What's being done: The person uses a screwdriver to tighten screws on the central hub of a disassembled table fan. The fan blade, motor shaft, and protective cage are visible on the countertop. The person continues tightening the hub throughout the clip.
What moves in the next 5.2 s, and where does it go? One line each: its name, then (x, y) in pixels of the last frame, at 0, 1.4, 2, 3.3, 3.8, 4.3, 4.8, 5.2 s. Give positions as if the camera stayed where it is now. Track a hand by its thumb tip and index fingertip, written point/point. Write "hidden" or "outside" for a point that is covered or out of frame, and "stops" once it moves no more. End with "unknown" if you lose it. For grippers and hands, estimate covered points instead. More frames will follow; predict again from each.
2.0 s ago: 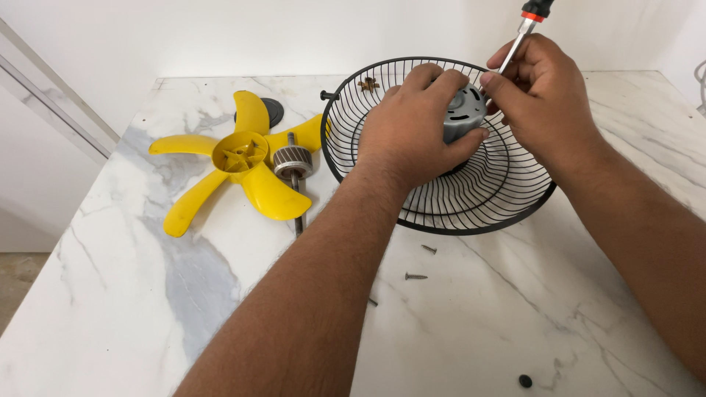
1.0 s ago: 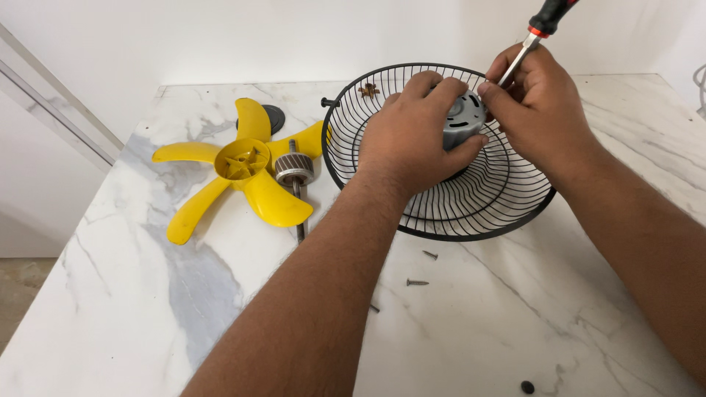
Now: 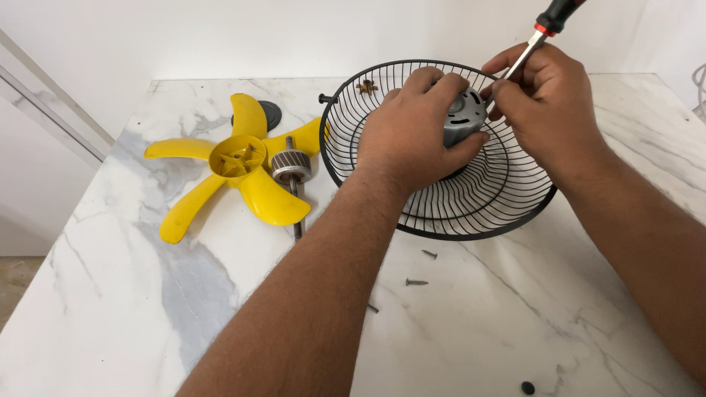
red and black screwdriver: (544, 30) (533, 27) (529, 24) (536, 25) (532, 22) (528, 23) (528, 22) (535, 25)
right hand: (501, 85)/(490, 73) (488, 87)/(486, 74) (486, 80)/(492, 79) (489, 86)/(487, 74) (503, 81)/(487, 69) (489, 80)/(490, 77) (486, 78)/(493, 74) (498, 82)/(497, 66)

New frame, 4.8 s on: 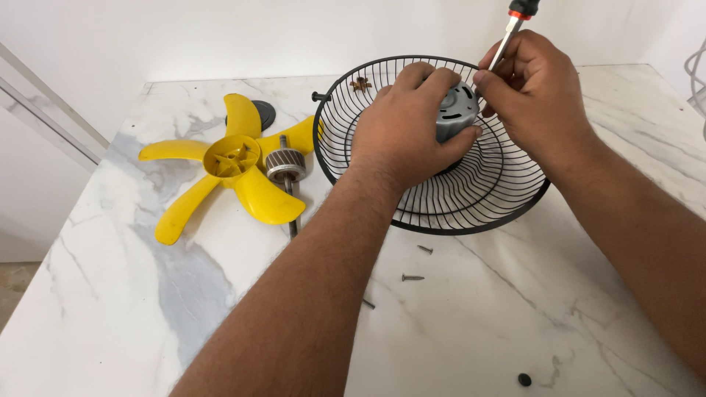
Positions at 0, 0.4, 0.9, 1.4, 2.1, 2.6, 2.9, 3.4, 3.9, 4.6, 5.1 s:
red and black screwdriver: (518, 15) (526, 19) (554, 42) (552, 36) (542, 25) (544, 24) (516, 12) (526, 15) (517, 19) (535, 21) (537, 20)
right hand: (478, 73)/(485, 68) (490, 77)/(489, 61) (492, 77)/(492, 66) (477, 79)/(494, 60) (486, 84)/(495, 53) (497, 81)/(494, 52) (477, 80)/(485, 62) (500, 74)/(487, 63) (480, 73)/(489, 55) (485, 64)/(487, 56) (485, 65)/(496, 39)

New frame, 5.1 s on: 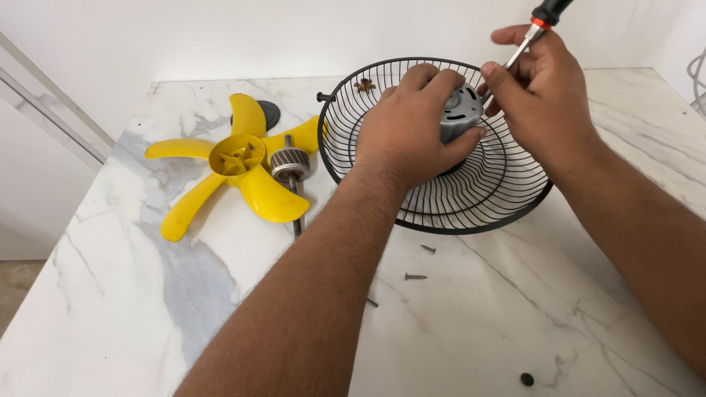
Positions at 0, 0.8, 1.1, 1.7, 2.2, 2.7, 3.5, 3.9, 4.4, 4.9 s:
red and black screwdriver: (541, 23) (543, 27) (539, 26) (541, 29) (544, 26) (528, 21) (530, 23) (529, 18) stops
right hand: (489, 67)/(499, 41) (502, 66)/(501, 47) (501, 62)/(501, 45) (501, 66)/(500, 35) (518, 69)/(506, 37) (498, 66)/(501, 45) (494, 61)/(508, 43) (505, 76)/(505, 37) (500, 80)/(506, 38) (499, 78)/(506, 40)

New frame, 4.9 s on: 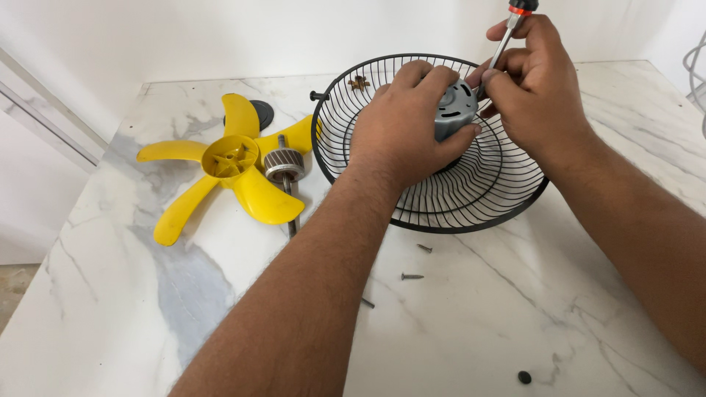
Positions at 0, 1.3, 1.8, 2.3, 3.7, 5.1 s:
red and black screwdriver: (520, 12) (519, 12) (521, 11) (520, 13) (535, 19) (513, 40)
left hand: (472, 135)/(450, 79) (472, 133)/(451, 77) (474, 133)/(452, 78) (474, 133)/(452, 78) (475, 134)/(453, 79) (461, 141)/(434, 76)
right hand: (494, 73)/(500, 34) (493, 72)/(500, 33) (492, 73)/(501, 32) (493, 72)/(501, 33) (491, 69)/(512, 38) (486, 94)/(488, 52)

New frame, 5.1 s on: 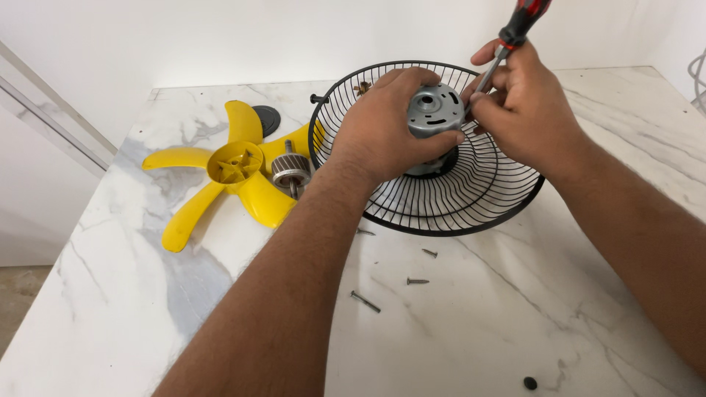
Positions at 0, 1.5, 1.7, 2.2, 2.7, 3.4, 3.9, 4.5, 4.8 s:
red and black screwdriver: (506, 45) (504, 27) (510, 28) (510, 27) (504, 23) (522, 41) (526, 40) (536, 51) (526, 34)
right hand: (481, 97)/(483, 57) (478, 81)/(486, 46) (478, 81)/(491, 49) (477, 78)/(491, 47) (467, 78)/(487, 43) (515, 63)/(502, 31) (487, 63)/(502, 55) (517, 65)/(500, 33) (491, 56)/(497, 35)

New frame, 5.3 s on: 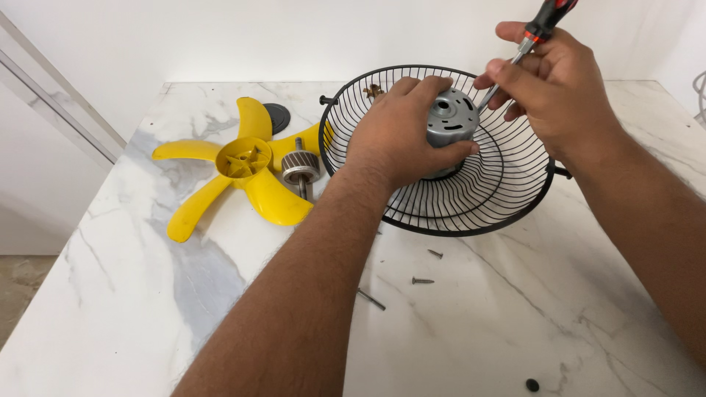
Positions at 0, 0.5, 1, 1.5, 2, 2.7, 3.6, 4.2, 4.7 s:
red and black screwdriver: (532, 37) (540, 43) (526, 46) (544, 50) (542, 44) (515, 40) (516, 39) (524, 31) (521, 32)
left hand: (470, 155)/(443, 82) (476, 154)/(449, 83) (473, 159)/(448, 88) (473, 160)/(444, 89) (473, 159)/(444, 88) (462, 162)/(431, 94) (469, 153)/(436, 93) stops
right hand: (497, 64)/(501, 33) (494, 74)/(518, 52) (512, 50)/(525, 42) (556, 27)/(530, 26) (564, 24)/(535, 26) (512, 33)/(501, 34) (544, 20)/(513, 18) (531, 6)/(531, 9) (524, 19)/(530, 11)

